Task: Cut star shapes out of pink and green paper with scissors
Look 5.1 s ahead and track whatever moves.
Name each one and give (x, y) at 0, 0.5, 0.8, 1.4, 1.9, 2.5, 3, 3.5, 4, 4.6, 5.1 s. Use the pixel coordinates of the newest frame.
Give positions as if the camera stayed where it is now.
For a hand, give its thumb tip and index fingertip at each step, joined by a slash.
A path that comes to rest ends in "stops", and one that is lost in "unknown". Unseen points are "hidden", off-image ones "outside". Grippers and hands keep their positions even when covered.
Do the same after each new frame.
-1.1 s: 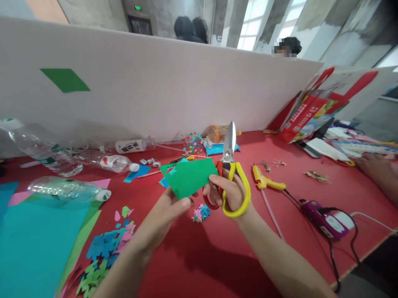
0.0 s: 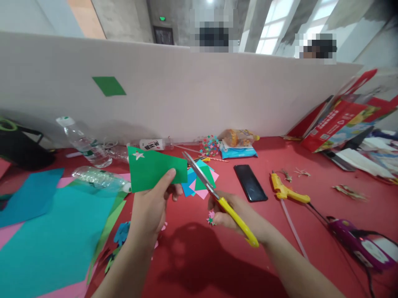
green paper with star cutout: (154, 169) (152, 170) (149, 171) (147, 173) (147, 174) (149, 176) (150, 175) (150, 175) (161, 185) (169, 179) (168, 179)
yellow and red handled scissors: (218, 198) (214, 207) (213, 208) (213, 210) (214, 211) (213, 212) (214, 212) (213, 211) (222, 207) (218, 205) (216, 207)
left hand: (176, 169)/(173, 177) (173, 171)/(174, 187) (171, 172)/(172, 189) (170, 172)/(168, 197) (170, 174)/(169, 197) (171, 175)/(174, 206) (173, 176)/(175, 205) (171, 175)/(175, 205) (162, 176)/(154, 174) (179, 173)/(180, 181) (179, 173)/(181, 183)
right hand: (210, 220)/(213, 213) (208, 223)/(218, 224) (206, 217)/(218, 227) (206, 222)/(216, 228) (206, 220)/(214, 230) (208, 221)/(214, 230) (207, 222)/(215, 229) (206, 218)/(214, 228) (214, 221)/(229, 225) (209, 212)/(213, 228) (208, 214)/(219, 237)

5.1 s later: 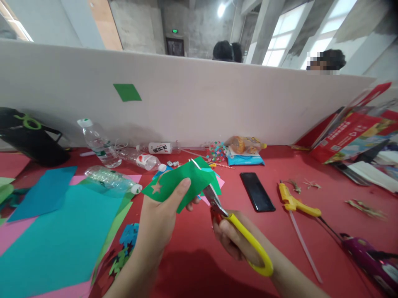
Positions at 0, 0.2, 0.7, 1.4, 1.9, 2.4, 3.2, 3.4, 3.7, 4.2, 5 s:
green paper with star cutout: (180, 182) (182, 183) (181, 183) (177, 180) (157, 177) (154, 171) (162, 158) (164, 160) stops
yellow and red handled scissors: (226, 214) (227, 215) (228, 214) (223, 219) (221, 223) (224, 220) stops
left hand: (192, 178)/(192, 187) (193, 178)/(195, 192) (193, 179)/(194, 190) (197, 195)/(191, 186) (178, 175)/(178, 190) (180, 177)/(182, 194) (177, 177)/(172, 199) (176, 178)/(170, 198) stops
right hand: (218, 220)/(228, 246) (220, 220)/(222, 239) (224, 220)/(230, 240) (209, 222)/(218, 237) (212, 231)/(221, 245) (214, 227)/(224, 237) (217, 231)/(225, 244) (215, 233)/(225, 244) (216, 234)/(226, 243) (218, 232)/(226, 243) (215, 234)/(224, 242)

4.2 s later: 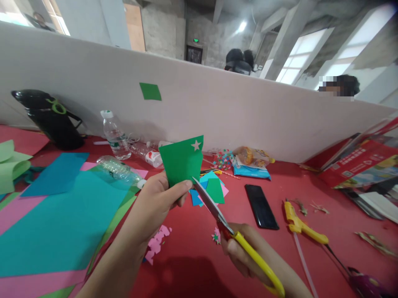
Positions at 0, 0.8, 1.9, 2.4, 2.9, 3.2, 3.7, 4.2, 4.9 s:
green paper with star cutout: (183, 161) (182, 160) (180, 165) (175, 167) (179, 165) (178, 165) (177, 166) (176, 169) (176, 171)
left hand: (191, 181)/(181, 198) (190, 180)/(180, 197) (190, 179)/(185, 191) (193, 179)/(186, 205) (193, 180)/(182, 206) (191, 180)/(179, 207) (193, 179)/(187, 205) stops
right hand: (228, 240)/(230, 253) (223, 241)/(228, 252) (235, 243)/(242, 261) (232, 239)/(233, 258) (237, 242)/(238, 253) (234, 241)/(239, 252) (235, 238)/(234, 255) (226, 236)/(222, 260) (226, 236)/(225, 261)

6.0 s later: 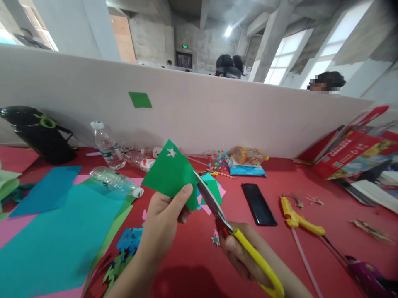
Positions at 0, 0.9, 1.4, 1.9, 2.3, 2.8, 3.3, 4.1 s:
green paper with star cutout: (170, 174) (184, 160) (188, 162) (188, 163) (186, 163) (187, 164) (186, 163) (194, 163)
yellow and red handled scissors: (231, 230) (221, 231) (228, 230) stops
left hand: (190, 184)/(186, 210) (184, 177)/(179, 180) (182, 179)/(180, 184) (182, 179)/(181, 177) (183, 179)/(181, 172) (182, 179)/(182, 177) (182, 179)/(183, 174) (182, 179)/(184, 188)
right hand: (226, 237)/(228, 254) (212, 234)/(218, 250) (224, 242)/(229, 252) (222, 242)/(229, 252) (219, 242)/(230, 254) (223, 240)/(229, 251) (224, 243)/(229, 255) (222, 242)/(226, 252)

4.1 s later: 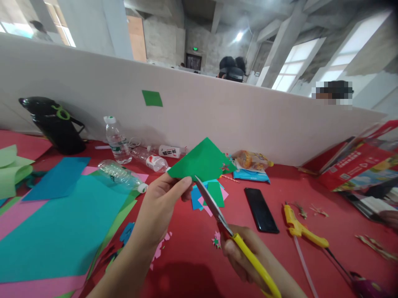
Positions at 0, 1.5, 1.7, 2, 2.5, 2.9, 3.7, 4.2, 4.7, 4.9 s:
green paper with star cutout: (203, 162) (206, 169) (206, 169) (206, 170) (202, 164) (197, 161) (195, 160) (198, 161) (205, 166) (210, 165)
right hand: (228, 242)/(229, 253) (229, 243)/(230, 256) (229, 243)/(228, 256) (230, 244)/(232, 256) (231, 243)/(233, 263) (228, 240)/(225, 260) (228, 242)/(225, 261) (228, 241)/(227, 257) (229, 243)/(230, 262) (223, 240)/(223, 259)

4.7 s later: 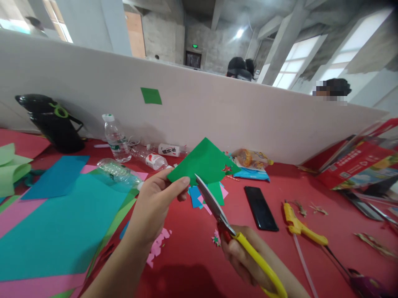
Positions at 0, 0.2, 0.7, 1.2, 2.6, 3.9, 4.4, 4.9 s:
green paper with star cutout: (205, 164) (210, 163) (210, 174) (209, 179) (210, 185) (209, 185) (208, 184) (214, 182)
right hand: (229, 241)/(230, 260) (223, 238)/(223, 256) (218, 240)/(219, 255) (227, 243)/(231, 255) (230, 242)/(232, 254) (228, 244)/(232, 257) (229, 242)/(233, 256) (232, 240)/(235, 257)

